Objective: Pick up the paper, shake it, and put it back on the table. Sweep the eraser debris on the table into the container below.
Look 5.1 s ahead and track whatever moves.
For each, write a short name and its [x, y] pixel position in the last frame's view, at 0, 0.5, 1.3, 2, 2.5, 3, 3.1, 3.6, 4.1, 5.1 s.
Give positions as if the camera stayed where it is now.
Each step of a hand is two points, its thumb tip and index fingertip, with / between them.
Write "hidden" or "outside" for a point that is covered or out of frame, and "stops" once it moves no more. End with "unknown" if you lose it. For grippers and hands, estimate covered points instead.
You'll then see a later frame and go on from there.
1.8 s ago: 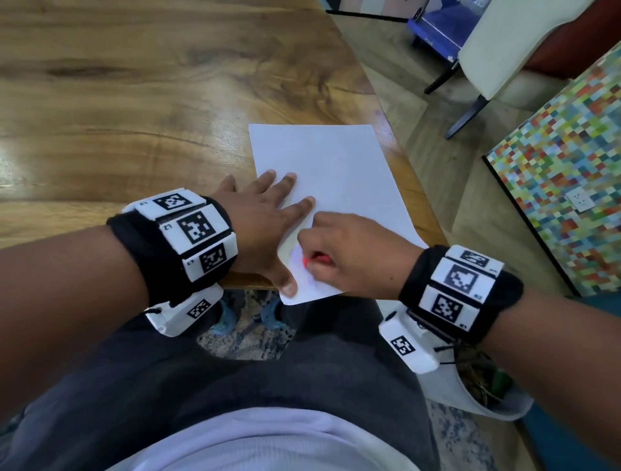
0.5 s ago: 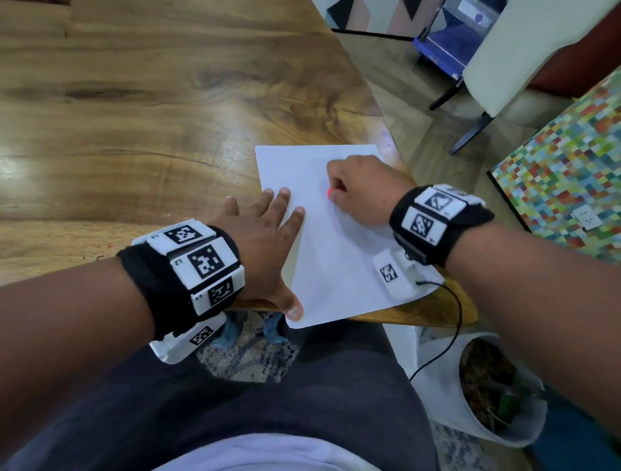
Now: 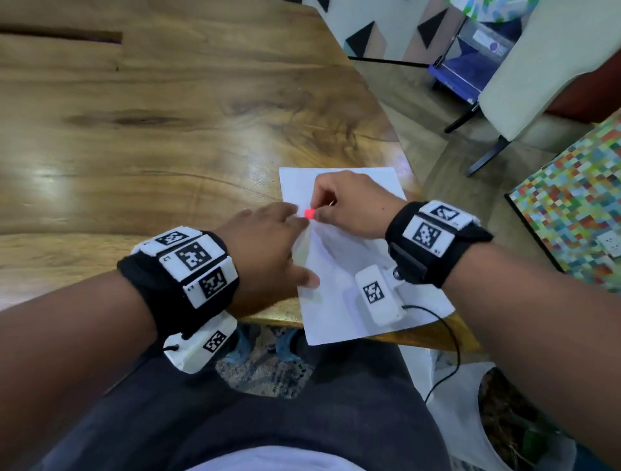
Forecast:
white sheet of paper: [354, 251] [354, 251] [356, 239] [354, 211] [466, 30] [471, 28] [435, 96] [444, 81] [349, 91] [194, 177]
small red eraser: [310, 214] [212, 212] hidden hidden hidden hidden hidden hidden hidden hidden
left hand: [316, 278]/[305, 218] [223, 220]/[212, 212] [308, 205]/[295, 194] [299, 189]/[307, 176] [373, 52]/[371, 35] [375, 77]/[394, 69] [369, 114]/[383, 110] [361, 133]/[376, 132] [271, 120]/[286, 118] [206, 233]/[206, 188]
right hand: [310, 212]/[318, 210] [316, 201]/[316, 201] [413, 223]/[415, 210] [419, 200]/[416, 205] [528, 76]/[524, 76] [542, 77]/[545, 91] [505, 109]/[504, 117] [512, 108]/[507, 123] [527, 93]/[529, 98] [341, 192]/[309, 203]

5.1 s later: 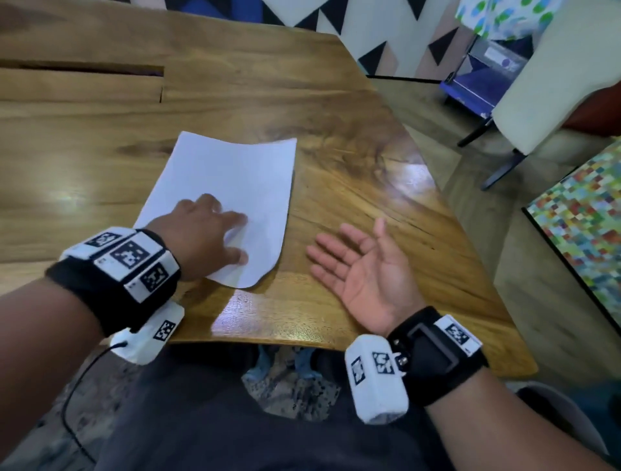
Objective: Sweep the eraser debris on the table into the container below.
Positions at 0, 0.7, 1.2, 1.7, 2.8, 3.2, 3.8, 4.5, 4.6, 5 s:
white sheet of paper: [228, 199] [193, 194] stops
left hand: [249, 257]/[247, 213] [263, 242]/[254, 231] [314, 222]/[298, 206] [364, 222]/[345, 190] [410, 238]/[389, 199] [397, 212]/[381, 181] [393, 212]/[384, 186] [427, 274]/[419, 243] [429, 278]/[421, 247] [350, 250]/[334, 228]
right hand: [382, 219]/[346, 228] [373, 180]/[328, 195] [385, 174]/[341, 186] [454, 176]/[410, 186] [432, 228]/[424, 218] [431, 218]/[426, 203] [424, 256]/[410, 234] [455, 233]/[445, 215] [443, 269]/[440, 231] [390, 366]/[369, 303]

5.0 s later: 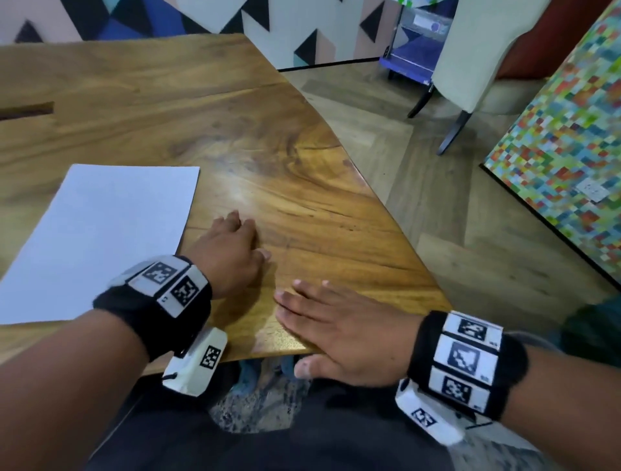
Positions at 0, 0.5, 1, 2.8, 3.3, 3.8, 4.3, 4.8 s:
white bin with plastic liner: [420, 372] [420, 372] [420, 372] [420, 372] [423, 338] [427, 302] [431, 265] [438, 253]
left hand: [264, 251]/[250, 231] [246, 230]/[233, 223] [330, 288]/[306, 248] [438, 253]/[388, 206] unknown
right hand: [298, 364]/[279, 303] [234, 352]/[227, 291] [328, 293]/[320, 246] [440, 318]/[446, 311] unknown

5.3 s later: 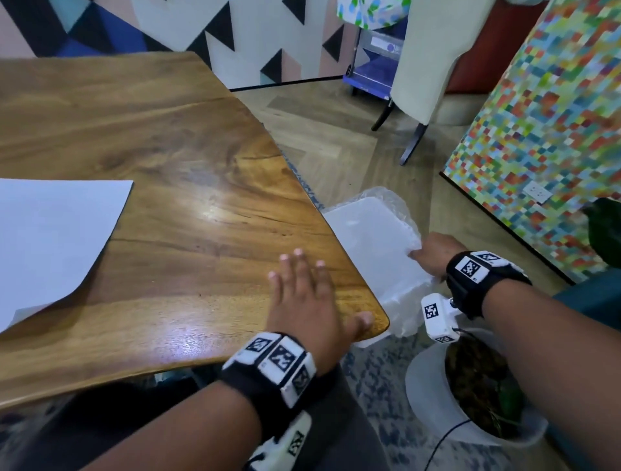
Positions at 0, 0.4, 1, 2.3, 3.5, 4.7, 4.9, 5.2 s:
left hand: [370, 309]/[321, 255] [284, 259]/[230, 233] [306, 249]/[256, 219] [396, 265]/[359, 218] [301, 305]/[250, 256] [313, 262]/[265, 227] [344, 260]/[303, 229] [309, 246]/[255, 212]
right hand: [409, 249]/[423, 255] [406, 247]/[424, 256] [397, 244]/[415, 254] [403, 249]/[421, 262] [412, 251]/[433, 263] [406, 249]/[426, 260] [405, 242]/[424, 252] [403, 245]/[420, 255]

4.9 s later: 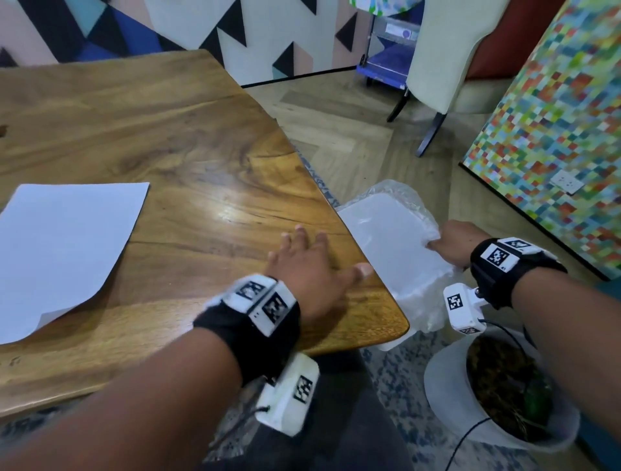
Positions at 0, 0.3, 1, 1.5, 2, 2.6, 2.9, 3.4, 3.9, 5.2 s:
white bin with plastic liner: [388, 245] [389, 248] [387, 246] [389, 256] [391, 253] [392, 243] [395, 257] [401, 246] [391, 256] [388, 250]
left hand: [361, 262]/[317, 229] [323, 247]/[268, 212] [398, 284]/[365, 230] [343, 257]/[289, 216] [329, 293]/[277, 246] [454, 298]/[409, 247] [285, 238]/[245, 207] [423, 266]/[388, 226] [378, 240]/[336, 203] [298, 237]/[257, 207]
right hand: [424, 240]/[445, 250] [421, 243]/[441, 254] [418, 245]/[437, 255] [419, 251]/[439, 263] [421, 247]/[441, 260] [425, 250]/[441, 258] [425, 251]/[446, 258] [430, 246]/[446, 251] [422, 252]/[440, 261] [421, 245]/[440, 253]

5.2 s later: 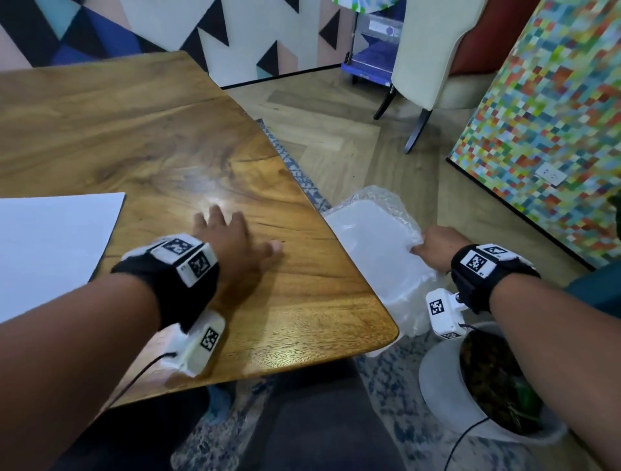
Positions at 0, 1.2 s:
white bin with plastic liner: [376, 253] [392, 258]
left hand: [282, 244]/[240, 214] [419, 301]/[379, 243]
right hand: [410, 246]/[429, 253] [415, 257]/[433, 269]

